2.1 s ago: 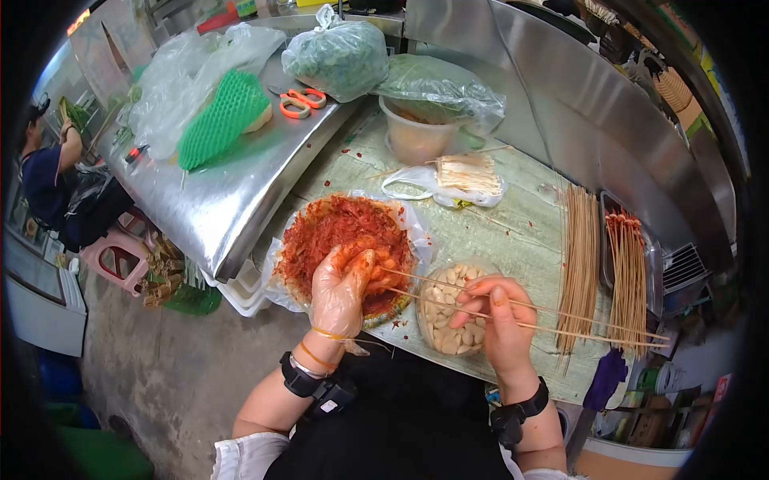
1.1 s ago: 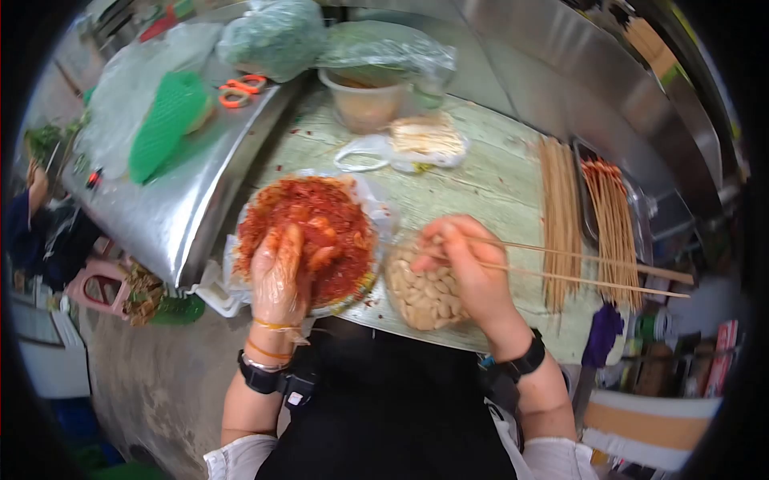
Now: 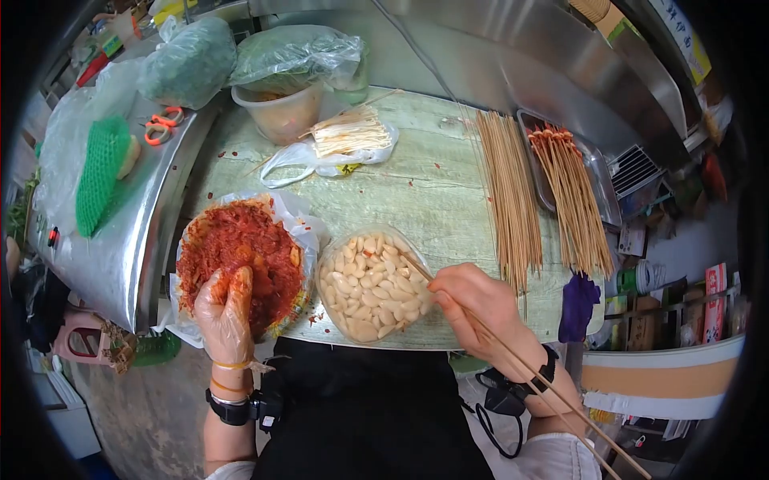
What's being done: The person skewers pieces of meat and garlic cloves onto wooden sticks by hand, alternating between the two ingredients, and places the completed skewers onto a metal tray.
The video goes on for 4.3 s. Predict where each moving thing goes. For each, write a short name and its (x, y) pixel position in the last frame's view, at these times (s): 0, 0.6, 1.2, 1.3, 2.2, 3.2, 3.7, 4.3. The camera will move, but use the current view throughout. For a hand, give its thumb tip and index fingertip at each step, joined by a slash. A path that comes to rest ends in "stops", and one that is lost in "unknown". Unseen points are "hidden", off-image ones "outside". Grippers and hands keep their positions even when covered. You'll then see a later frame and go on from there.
pair of wooden skewers: (505, 346) (508, 337) (400, 251) (398, 249) (450, 296) (358, 366) (331, 378) (307, 390)
red marinated meat slice: (250, 282) (251, 283) (269, 294) (267, 293) (227, 286) (232, 268) (231, 267) (225, 262)
peeled garlic clove: hidden hidden (280, 304) (275, 304) (230, 268) (231, 256) (232, 256) (227, 251)
left hand: (243, 275)/(247, 264) (244, 279)/(250, 270) (245, 295)/(275, 280) (248, 303)/(274, 284) (216, 290)/(233, 262) (216, 276)/(227, 252) (223, 270)/(226, 254) (218, 267)/(220, 250)
right hand: (443, 296)/(438, 286) (446, 298)/(446, 288) (403, 225)/(379, 246) (393, 225)/(370, 249) (396, 263)/(367, 276) (304, 343)/(293, 333) (279, 349)/(264, 336) (263, 353)/(247, 339)

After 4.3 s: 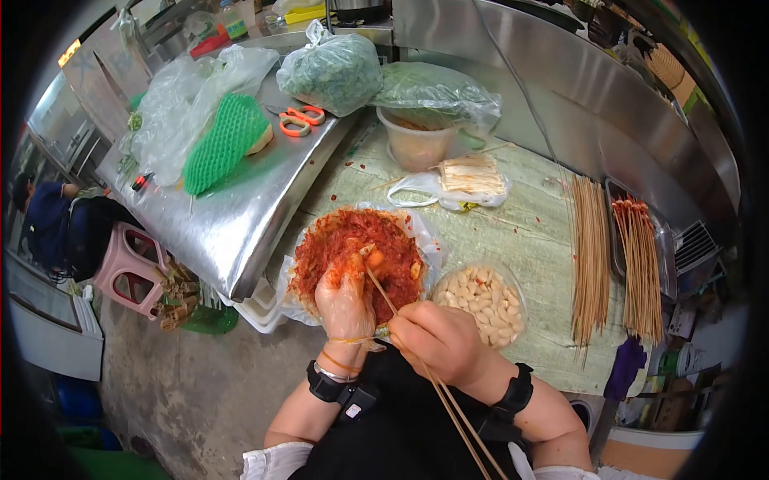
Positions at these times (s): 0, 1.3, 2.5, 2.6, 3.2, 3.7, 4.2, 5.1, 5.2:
pair of wooden skewers: (433, 377) (451, 379) (518, 310) (509, 323) (495, 359) (519, 328) (541, 293) (530, 301) (531, 301)
red marinated meat slice: (362, 258) (362, 258) (446, 161) (444, 171) (429, 205) (411, 227) (419, 232) (422, 237) (423, 238)
peeled garlic clove: (367, 250) (366, 250) (445, 166) (440, 177) (409, 217) (399, 232) (399, 235) (393, 243) (394, 242)
left hand: (355, 261)/(359, 247) (354, 259)/(359, 246) (313, 353)/(264, 284) (331, 352)/(279, 284) (337, 353)/(297, 289) (330, 317)/(303, 269) (320, 285)/(309, 247) stops
right hand: (397, 340)/(394, 324) (409, 331)/(407, 324) (481, 240)/(484, 227) (471, 261)/(472, 250) (454, 298)/(453, 286) (467, 288)/(462, 280) (529, 260)/(498, 264) (526, 268)/(492, 271) (526, 266)/(493, 269)

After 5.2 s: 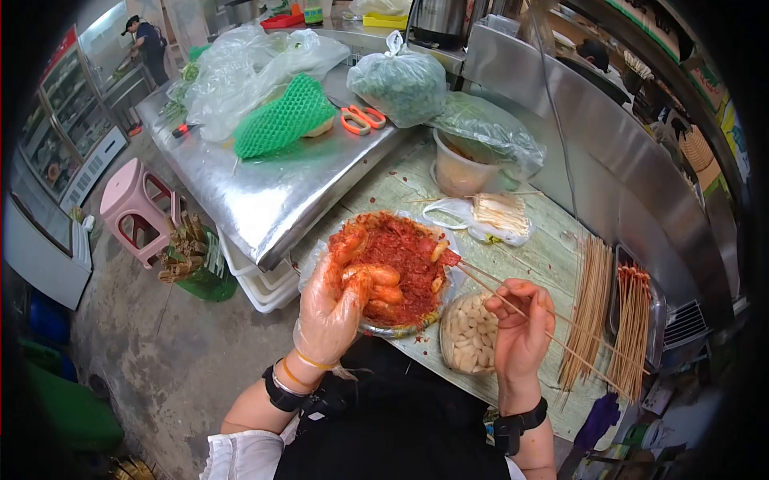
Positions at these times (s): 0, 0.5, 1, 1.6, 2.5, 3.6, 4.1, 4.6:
pair of wooden skewers: (543, 324) (533, 341) (489, 372) (470, 389) (653, 348) hidden hidden hidden
red marinated meat slice: (449, 257) (415, 266) (395, 270) (387, 270) (658, 281) hidden hidden hidden
peeled garlic clove: (440, 250) (413, 253) (390, 264) hidden hidden hidden hidden hidden
left hand: (366, 274)/(359, 237) (381, 267)/(391, 244) (388, 268)/(388, 244) (385, 266)/(390, 251) (376, 270)/(360, 245) (386, 267)/(380, 250) (387, 267)/(389, 242) (386, 273)/(383, 238)
right hand: (545, 294)/(518, 291) (524, 316)/(494, 308) (452, 336)/(449, 327) (427, 333)/(432, 329) (660, 343)/(657, 328) (596, 321)/(595, 328) (635, 323)/(630, 329) (647, 332)/(641, 330)

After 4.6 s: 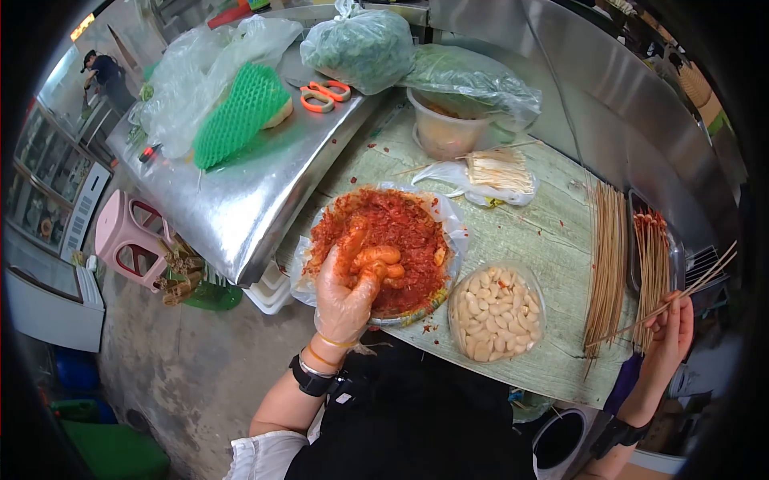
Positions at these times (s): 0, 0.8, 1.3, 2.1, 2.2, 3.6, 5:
pair of wooden skewers: (668, 304) (641, 305) (638, 304) (634, 319) (632, 319) (635, 318) (602, 323)
left hand: (374, 270)/(363, 229) (378, 269)/(366, 230) (376, 269)/(370, 233) (371, 206)/(368, 195) (368, 208)/(368, 195) (391, 276)/(390, 264) (380, 263)/(385, 252)
right hand: (676, 302)/(669, 300) (642, 307)/(634, 300) (635, 307)/(629, 298) (616, 320)/(613, 311) (613, 321)/(611, 312) (599, 326)/(594, 322) (537, 323)/(536, 319)

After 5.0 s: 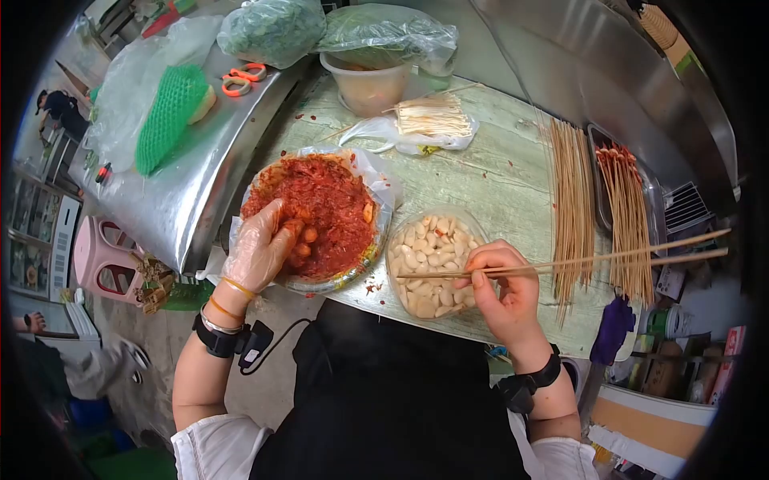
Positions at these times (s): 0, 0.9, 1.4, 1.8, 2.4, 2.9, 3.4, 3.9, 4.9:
pair of wooden skewers: (555, 265) (597, 288) (577, 271) (577, 272) (563, 263) (662, 366) (625, 280) (621, 225) (568, 249)
red marinated meat slice: (292, 226) (292, 213) (292, 212) (299, 211) (296, 216) (301, 227) (305, 226) (296, 221) (304, 221)
left hand: (296, 228)/(301, 216) (296, 219)/(298, 212) (294, 215)/(299, 200) (303, 220)/(311, 204) (299, 217)/(303, 206) (302, 229)/(302, 219) (306, 229)/(308, 223) (300, 222)/(299, 215) (314, 224)/(318, 213)
right hand: (474, 271)/(472, 266) (591, 267)/(563, 283) (526, 263)/(505, 285) (548, 254)/(520, 278) (582, 239)/(558, 247) (708, 300)/(675, 349) (631, 229)/(633, 205) (612, 200)/(583, 196) (543, 234)/(520, 254)

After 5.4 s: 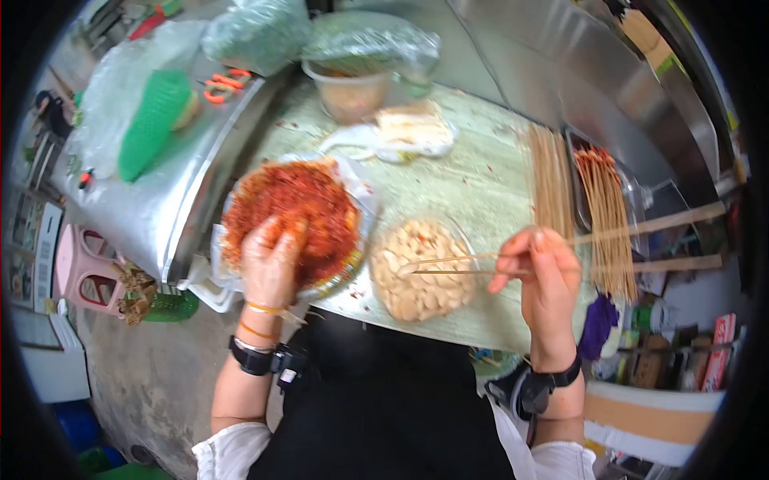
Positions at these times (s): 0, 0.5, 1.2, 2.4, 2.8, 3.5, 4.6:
pair of wooden skewers: (559, 256) (480, 317) (487, 316) (410, 339) (400, 341) (387, 335) (344, 291)
red marinated meat slice: (287, 228) (307, 233) (307, 229) (288, 224) (282, 226) (278, 219) (278, 219)
peeled garlic clove: (407, 270) (314, 231) (300, 215) (287, 219) (282, 212) (278, 207) hidden
left hand: (301, 225)/(308, 218) (318, 245)/(320, 220) (287, 227)/(299, 206) (282, 226)/(285, 209) (270, 225)/(278, 206) (274, 223)/(274, 199) (265, 221)/(279, 197)
right hand: (542, 233)/(510, 251) (387, 264)/(374, 264) (441, 278)/(419, 276) (348, 294)/(337, 280) (337, 296)/(326, 282) (328, 285)/(321, 276) (318, 276)/(310, 273)

